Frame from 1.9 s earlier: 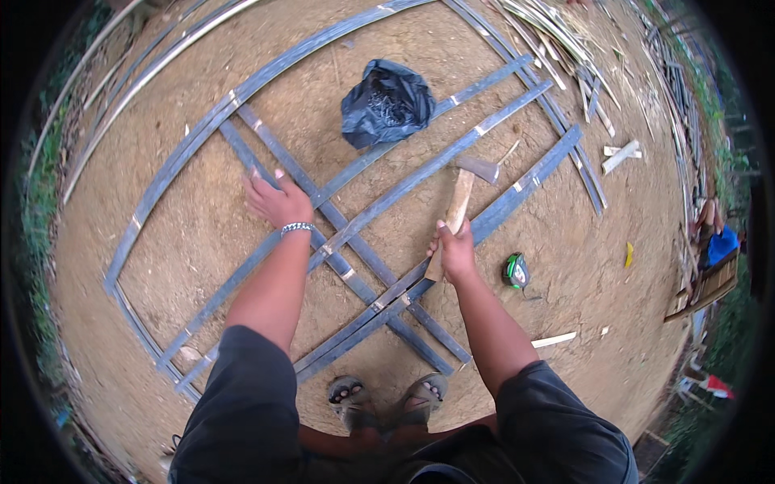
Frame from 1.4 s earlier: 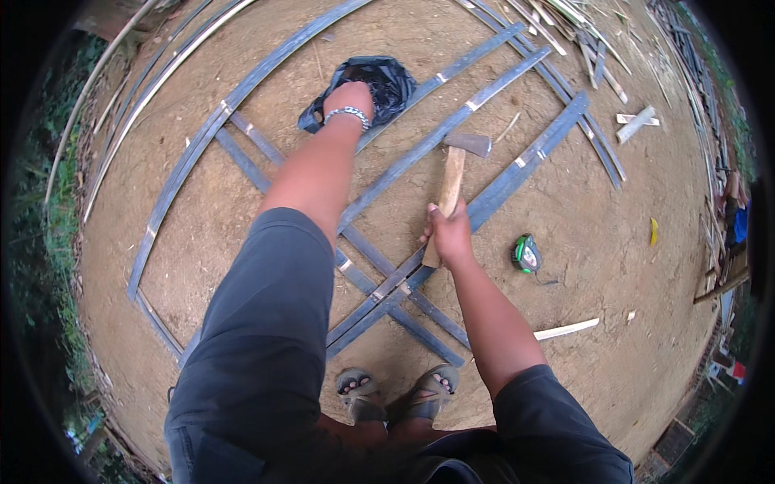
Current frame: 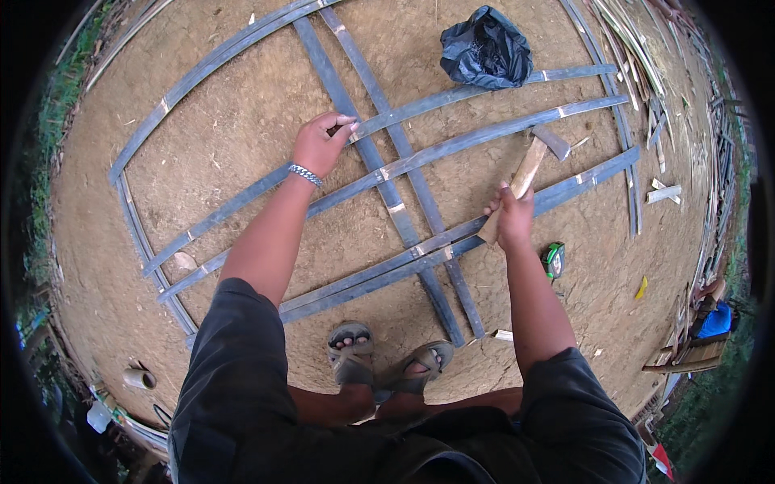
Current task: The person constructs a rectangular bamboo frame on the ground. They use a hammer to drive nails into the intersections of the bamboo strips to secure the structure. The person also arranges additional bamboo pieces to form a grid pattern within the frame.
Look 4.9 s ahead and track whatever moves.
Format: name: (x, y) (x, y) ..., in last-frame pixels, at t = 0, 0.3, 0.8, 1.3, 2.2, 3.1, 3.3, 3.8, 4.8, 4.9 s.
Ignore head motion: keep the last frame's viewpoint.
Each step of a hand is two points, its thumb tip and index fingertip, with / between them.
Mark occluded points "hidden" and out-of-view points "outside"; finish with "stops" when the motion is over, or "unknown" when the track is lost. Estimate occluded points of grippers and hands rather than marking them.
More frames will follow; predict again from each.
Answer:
wooden-handled hatchet: (528, 172) (531, 171) (530, 170) (426, 170) (408, 161) (411, 151) (399, 157) (400, 152) (406, 160) (431, 161)
left hand: (354, 126)/(352, 123) (355, 132)/(352, 129) (359, 132)/(354, 131) (362, 134)/(356, 133) (362, 135)/(356, 136) (358, 137)/(356, 132) (320, 117)/(304, 95) (330, 114)/(318, 93) stops
right hand: (501, 183)/(510, 182) (504, 186)/(512, 185) (505, 186)/(512, 185) (428, 216)/(438, 187) (414, 203)/(419, 169) (419, 200)/(422, 163) (419, 200)/(417, 162) (427, 192)/(425, 153) (432, 201)/(434, 179) (445, 204)/(451, 181)

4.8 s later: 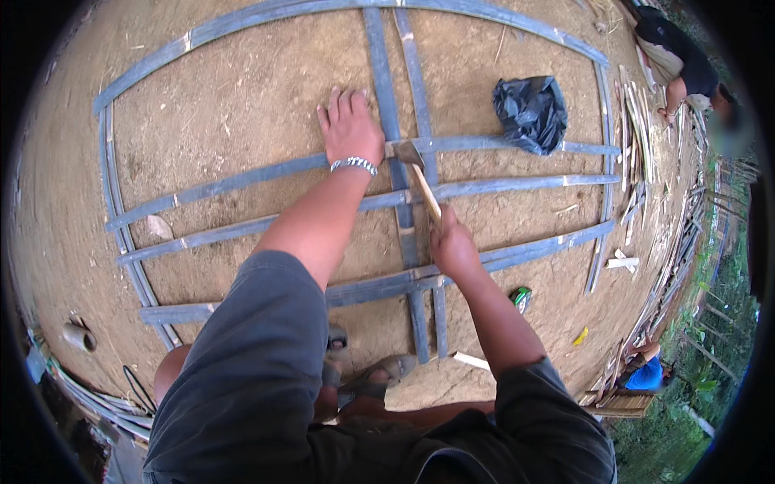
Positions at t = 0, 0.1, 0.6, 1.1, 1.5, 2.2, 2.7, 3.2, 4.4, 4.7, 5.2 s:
wooden-handled hatchet: (423, 184) (445, 192) (535, 235) (524, 225) (525, 232) (527, 231) (531, 234) (505, 231) (452, 235) (450, 227) (451, 233)
small metal nail: hidden hidden hidden hidden hidden hidden (420, 170) (426, 188) stops
left hand: (363, 115)/(360, 90) (362, 113)/(359, 91) (363, 105)/(354, 86) (506, 102)/(502, 91) (506, 105)/(500, 96) (532, 118)/(532, 107) (424, 172)/(419, 167) (428, 188)/(425, 185) stops
right hand: (437, 230)/(443, 210) (447, 235)/(457, 216) (512, 237)/(517, 237) (503, 232)/(509, 230) (505, 233)/(510, 232) (505, 233)/(511, 232) (507, 236)/(513, 235) (485, 251)/(490, 243) (446, 269)/(459, 244) (448, 268)/(464, 240) (451, 271)/(467, 242)

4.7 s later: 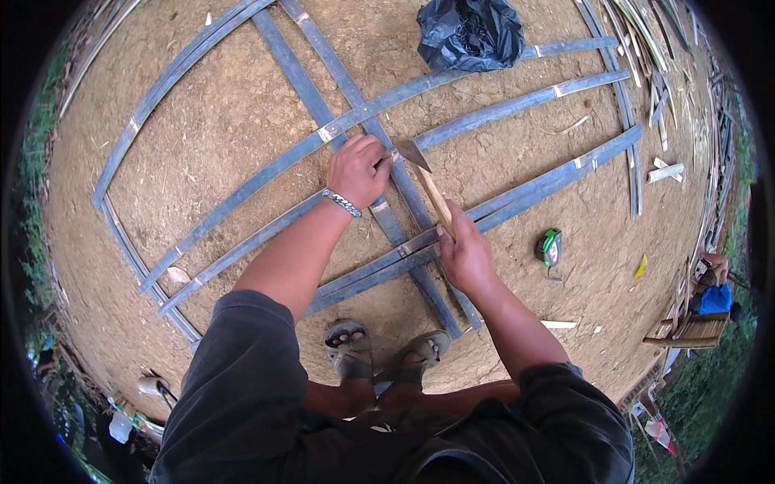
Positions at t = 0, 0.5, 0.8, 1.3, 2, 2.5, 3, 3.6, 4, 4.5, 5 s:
wooden-handled hatchet: (430, 188) (432, 194) (434, 195) (448, 189) (457, 142) (461, 84) (441, 173) (444, 184) (518, 114) (518, 91) (515, 92)
left hand: (390, 157)/(382, 159) (390, 159)/(382, 158) (390, 159)/(383, 158) (390, 158)/(382, 158) (390, 159)/(383, 158) (340, 130)/(319, 116) (345, 124)/(321, 107) (346, 122)/(324, 104) (352, 124)/(332, 108) (350, 122)/(329, 109) outside
right hand: (443, 233)/(449, 197) (446, 236)/(451, 199) (445, 236)/(451, 202) (445, 231)/(455, 199) (447, 187)/(465, 156) (430, 130)/(471, 102) (448, 213)/(455, 178) (446, 233)/(456, 198) (490, 145)/(517, 129) (476, 121)/(517, 104) (461, 120)/(509, 105)

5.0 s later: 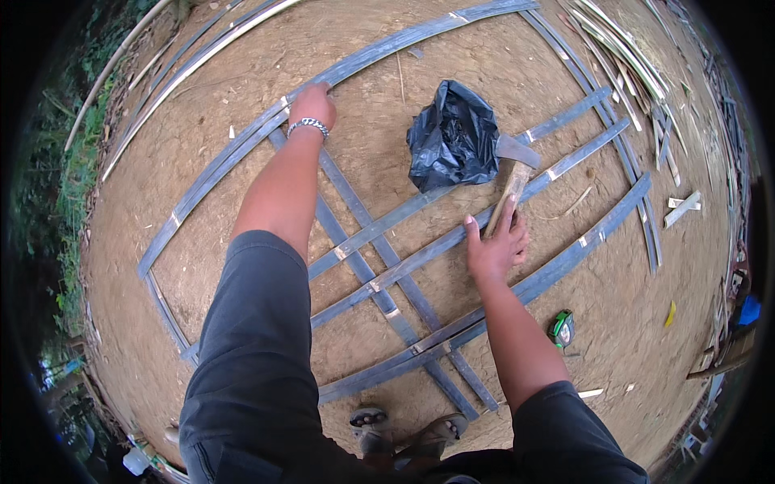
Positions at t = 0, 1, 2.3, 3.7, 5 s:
wooden-handled hatchet: (512, 188) (512, 189) (620, 321) (628, 317) hidden
left hand: (327, 96)/(325, 90) (340, 151)/(334, 145) (429, 268)/(428, 262) (507, 261)/(510, 252) (508, 264)/(510, 255)
right hand: (467, 221)/(511, 198) (468, 218)/(510, 198) (601, 331)/(624, 327) (596, 147)/(620, 146) (600, 145)/(621, 119)

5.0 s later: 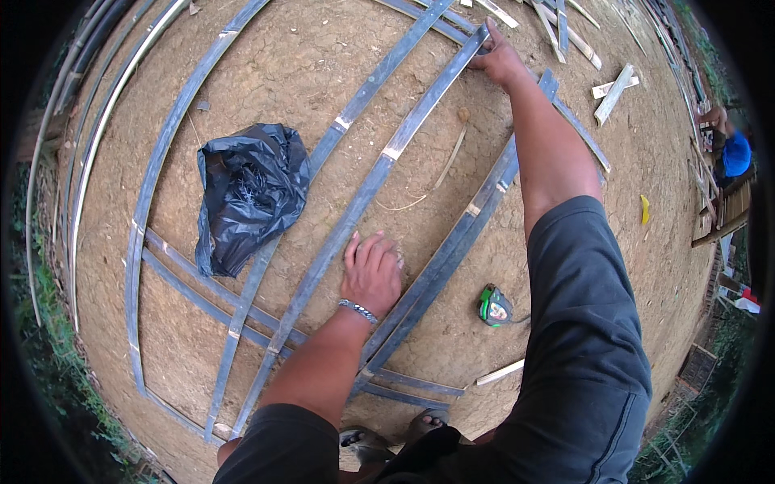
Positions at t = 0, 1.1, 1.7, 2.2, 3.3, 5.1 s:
left hand: (397, 265)/(394, 255) (399, 265)/(394, 256) (398, 264)/(394, 256) (396, 264)/(393, 255) (396, 262)/(393, 252) (261, 328)/(258, 325)
right hand: (468, 65)/(485, 22) (471, 56)/(487, 20) (476, 64)/(481, 23) (470, 68)/(488, 47) (488, 95)/(484, 84) (312, 297)/(315, 286)

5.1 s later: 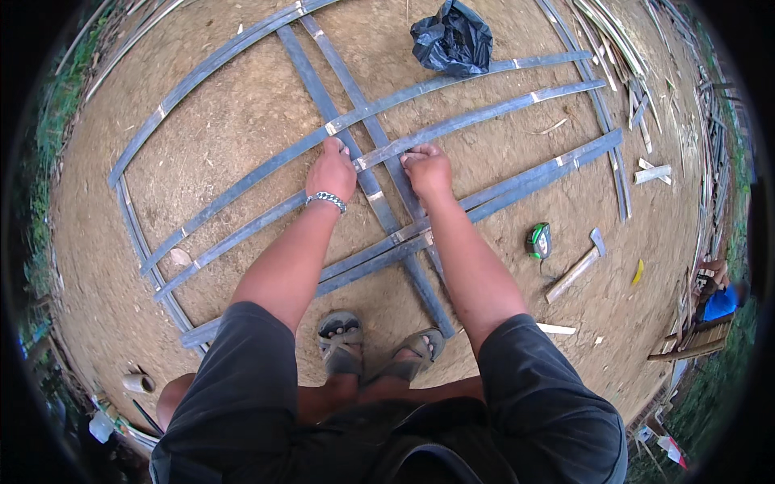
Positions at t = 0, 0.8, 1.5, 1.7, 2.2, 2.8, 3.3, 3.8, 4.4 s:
left hand: (344, 150)/(337, 150) (345, 154)/(338, 153) (346, 156)/(339, 154) (345, 156)/(338, 153) (344, 156)/(337, 154) (343, 158)/(337, 156) (344, 151)/(339, 149) (380, 152)/(379, 150) (380, 149)/(379, 145)
right hand: (402, 158)/(408, 152) (401, 161)/(407, 150) (385, 171)/(420, 148) (382, 172)/(420, 149) (397, 173)/(416, 151) (408, 130)/(425, 108) (404, 97)/(416, 78) stops

